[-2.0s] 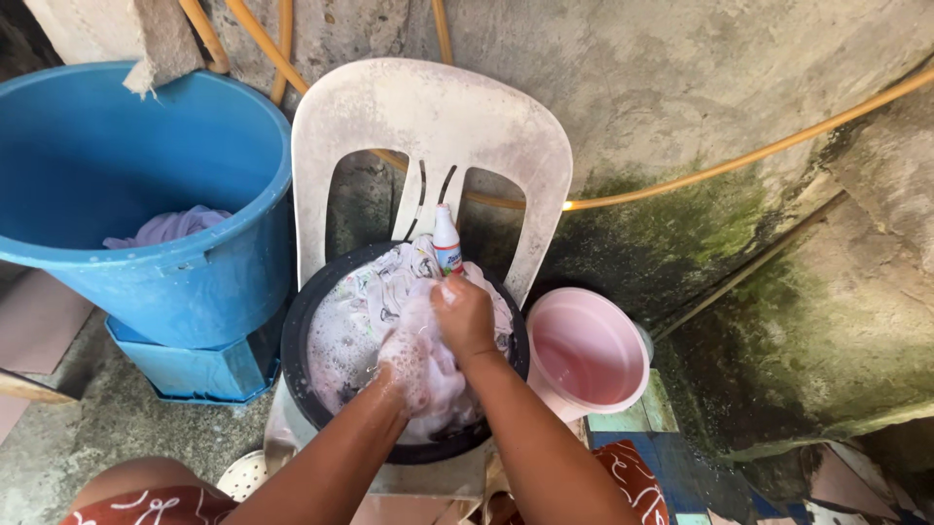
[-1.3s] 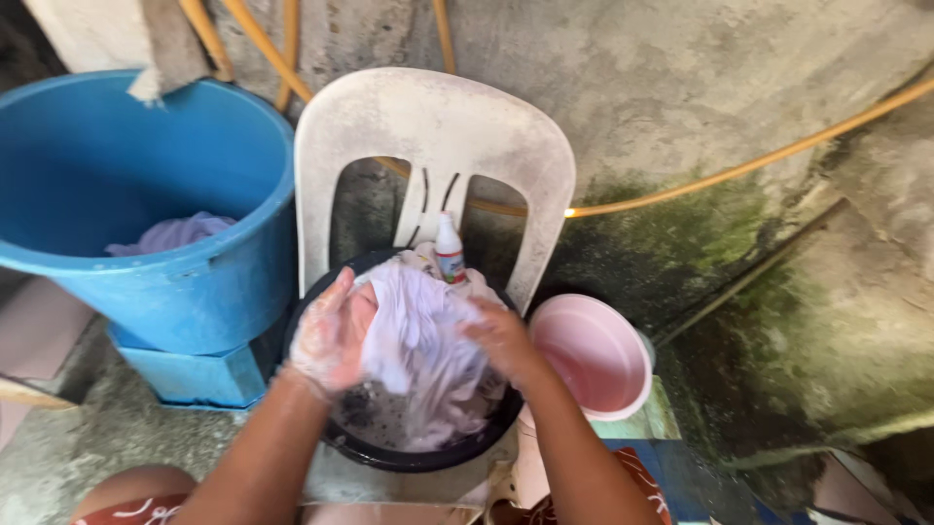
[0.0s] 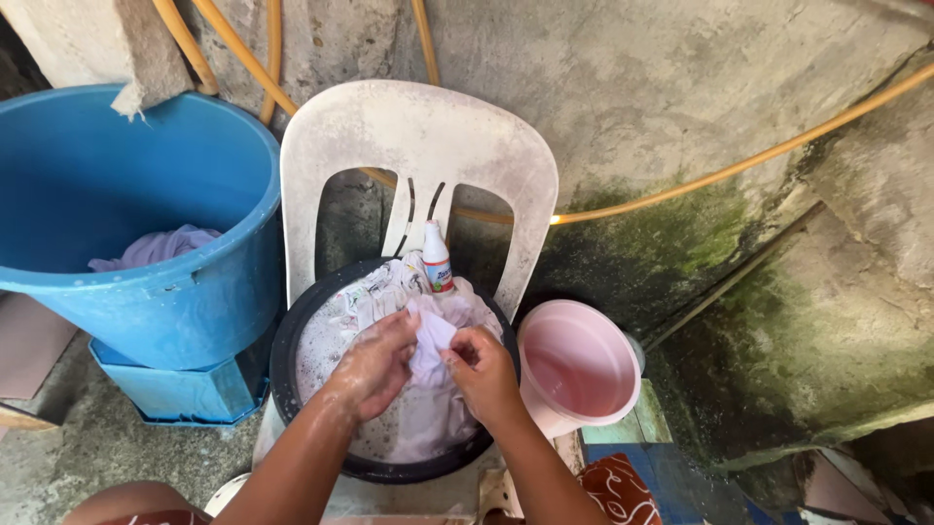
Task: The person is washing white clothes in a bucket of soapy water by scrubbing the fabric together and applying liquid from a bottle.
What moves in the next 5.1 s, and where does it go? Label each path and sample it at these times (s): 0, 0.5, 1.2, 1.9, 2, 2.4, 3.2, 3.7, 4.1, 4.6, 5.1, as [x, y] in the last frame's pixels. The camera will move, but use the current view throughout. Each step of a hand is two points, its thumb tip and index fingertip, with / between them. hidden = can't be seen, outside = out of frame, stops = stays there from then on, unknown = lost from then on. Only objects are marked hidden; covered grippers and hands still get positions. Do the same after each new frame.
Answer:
pale lavender-white garment: [433, 365] [430, 377] [438, 342] [431, 367] [435, 361] [447, 369] [431, 364] [424, 351] [422, 366] [418, 376] [428, 385]
small white bottle with red and blue label: [436, 258] [436, 258] [436, 258] [436, 258] [436, 258] [436, 258] [436, 258] [443, 243] [436, 288] [448, 303] [440, 310]
left hand: [413, 318]/[430, 315] [427, 345]/[425, 338] [405, 290]/[418, 297] [397, 325]/[434, 326] [387, 308]/[432, 325] [390, 315]/[425, 327] [407, 327]/[425, 326] [386, 314]/[400, 303] [370, 315]/[388, 297] [371, 336]/[394, 316] [390, 339]/[415, 321]
right hand: [441, 353]/[449, 349] [449, 345]/[443, 330] [484, 283]/[466, 284] [457, 294]/[456, 313] [467, 288]/[465, 310] [395, 331]/[392, 339] [441, 273]/[435, 286] [430, 271]/[451, 252] [460, 302]/[435, 272] [481, 306]/[448, 279] [463, 315]/[432, 294]

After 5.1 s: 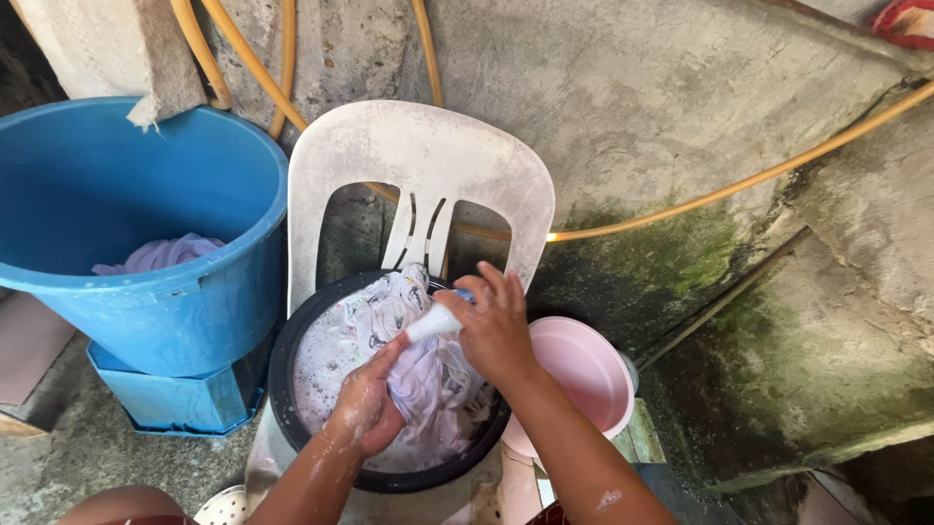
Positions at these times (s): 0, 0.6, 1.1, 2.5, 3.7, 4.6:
pale lavender-white garment: [429, 391] [429, 379] [413, 380] [457, 369] [464, 364] [436, 381]
small white bottle with red and blue label: [444, 316] [468, 247] [449, 256] stops
left hand: [394, 345]/[418, 329] [378, 340]/[406, 327] [379, 327]/[403, 316] [398, 335]/[422, 343] [394, 341]/[419, 346] [447, 353]/[451, 356]
right hand: [464, 324]/[435, 302] [459, 273]/[474, 243] [410, 316]/[412, 314] [389, 345]/[396, 353] [390, 350]/[398, 360] [448, 302]/[456, 333]

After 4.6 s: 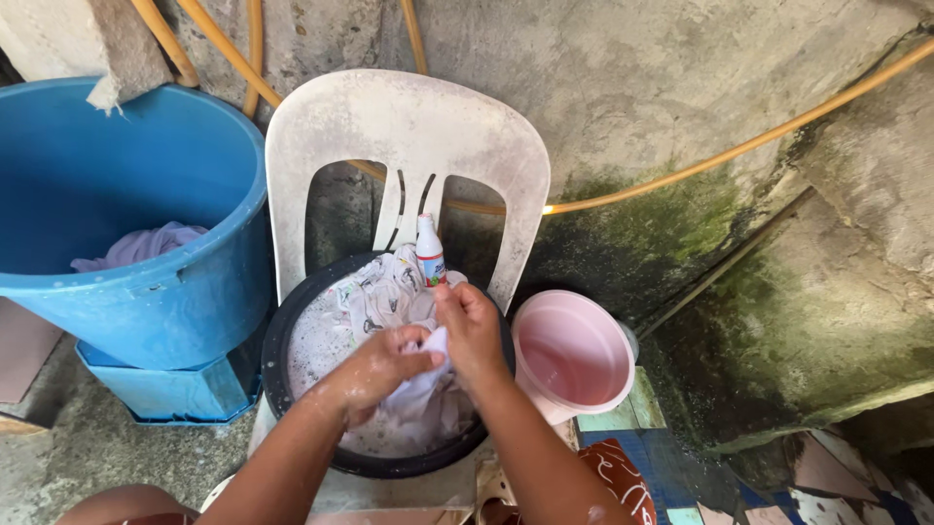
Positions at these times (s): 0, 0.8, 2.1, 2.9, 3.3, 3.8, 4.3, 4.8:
pale lavender-white garment: [426, 376] [424, 365] [438, 363] [414, 317] [438, 350] [419, 367] [426, 384] [402, 342]
left hand: [436, 346]/[440, 349] [405, 339]/[414, 337] [381, 317]/[405, 328] [406, 285]/[414, 301] [355, 299]/[400, 295] [394, 324]/[411, 336] [385, 378]/[374, 381] [357, 313]/[372, 302]
right hand: [434, 292]/[445, 323] [408, 312]/[416, 311] [386, 342]/[378, 348] [453, 297]/[429, 281] [370, 341]/[377, 338] [389, 346]/[399, 338] [431, 447]/[441, 436] [433, 364]/[428, 347]

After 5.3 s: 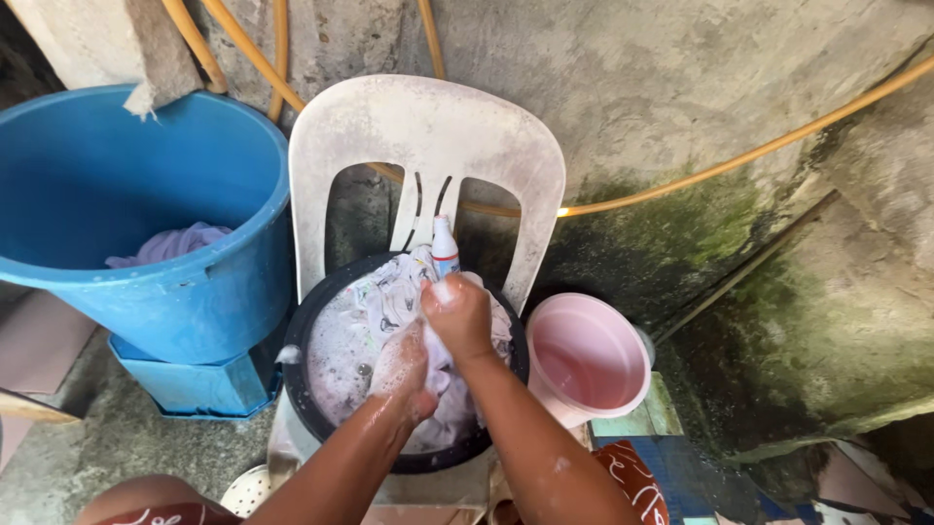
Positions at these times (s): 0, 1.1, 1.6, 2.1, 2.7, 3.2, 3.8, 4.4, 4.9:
pale lavender-white garment: [442, 372] [430, 320] [407, 362] [438, 371] [447, 375] [439, 365] [433, 292] [413, 360] [383, 307]
left hand: [414, 326]/[428, 333] [369, 274]/[373, 273] [404, 308]/[420, 309] [459, 341]/[441, 311] [430, 320]/[444, 321] [460, 354]/[441, 325] [393, 221]/[438, 216] [396, 294]/[420, 298] [312, 232]/[390, 242]
right hand: [423, 286]/[438, 295] [460, 267]/[454, 256] [385, 355]/[401, 339] [449, 343]/[448, 330] [444, 291]/[447, 296] [461, 273]/[472, 276] [476, 288]/[466, 255] [404, 325]/[415, 303] [450, 342]/[447, 321]

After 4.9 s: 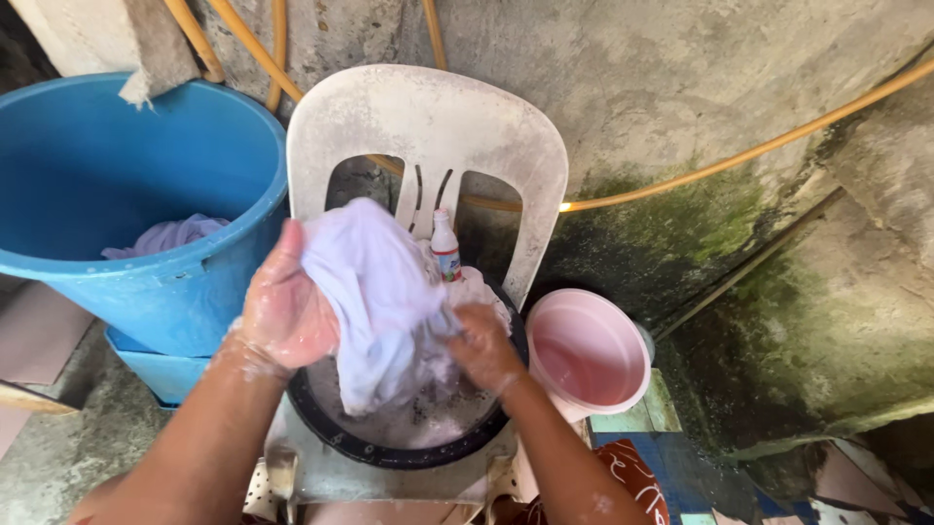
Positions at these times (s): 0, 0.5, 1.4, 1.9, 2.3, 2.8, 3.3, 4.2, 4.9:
pale lavender-white garment: [379, 303] [414, 348] [429, 329] [428, 357] [430, 361] [431, 323] [415, 343] [452, 361] [434, 370]
left hand: [301, 229]/[384, 237] [398, 301]/[427, 312] [371, 268]/[423, 280] [422, 318]/[444, 323] [408, 318]/[439, 324] [347, 244]/[402, 244] [415, 323]/[433, 324] [461, 320]/[455, 310] [413, 317]/[431, 315]
right hand: [450, 338]/[447, 316] [429, 283]/[422, 297] [475, 290]/[468, 288] [433, 291]/[442, 295] [439, 295]/[457, 305] [488, 321]/[471, 300] [417, 319]/[413, 316] [468, 319]/[458, 312] [421, 291]/[424, 298]

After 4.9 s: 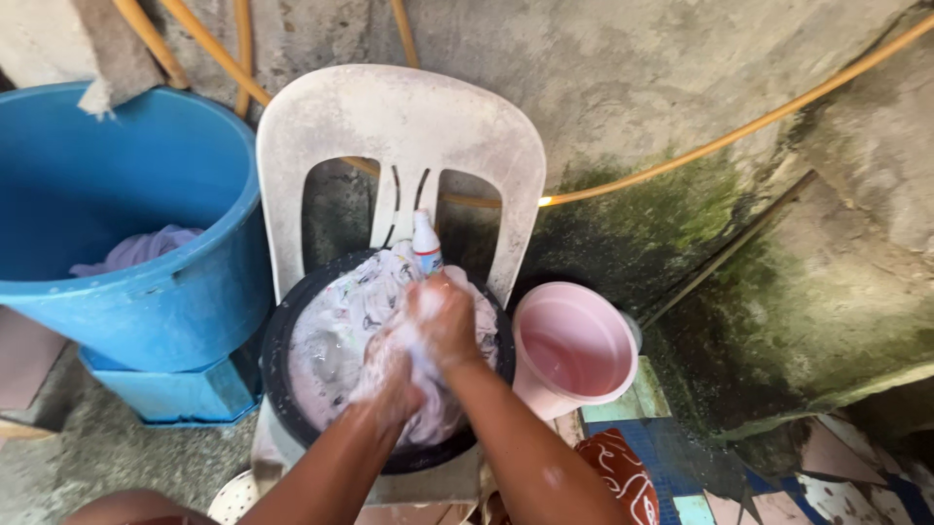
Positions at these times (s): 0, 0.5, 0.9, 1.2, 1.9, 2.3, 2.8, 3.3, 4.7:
pale lavender-white garment: [423, 372] [432, 378] [441, 371] [425, 314] [417, 379] [418, 333] [403, 358] [428, 358] [427, 367]
left hand: [401, 319]/[419, 317] [395, 308]/[406, 323] [430, 344]/[424, 297] [412, 223]/[424, 222] [398, 313]/[422, 321] [353, 283]/[401, 308] [375, 316]/[382, 321] [448, 338]/[428, 314] [395, 312]/[406, 318]
right hand: [408, 293]/[410, 300] [459, 307]/[459, 307] [481, 337]/[476, 319] [476, 307]/[469, 290] [399, 309]/[401, 313] [505, 270]/[500, 285] [469, 299]/[462, 304] [448, 286]/[446, 293] [411, 289]/[423, 309]

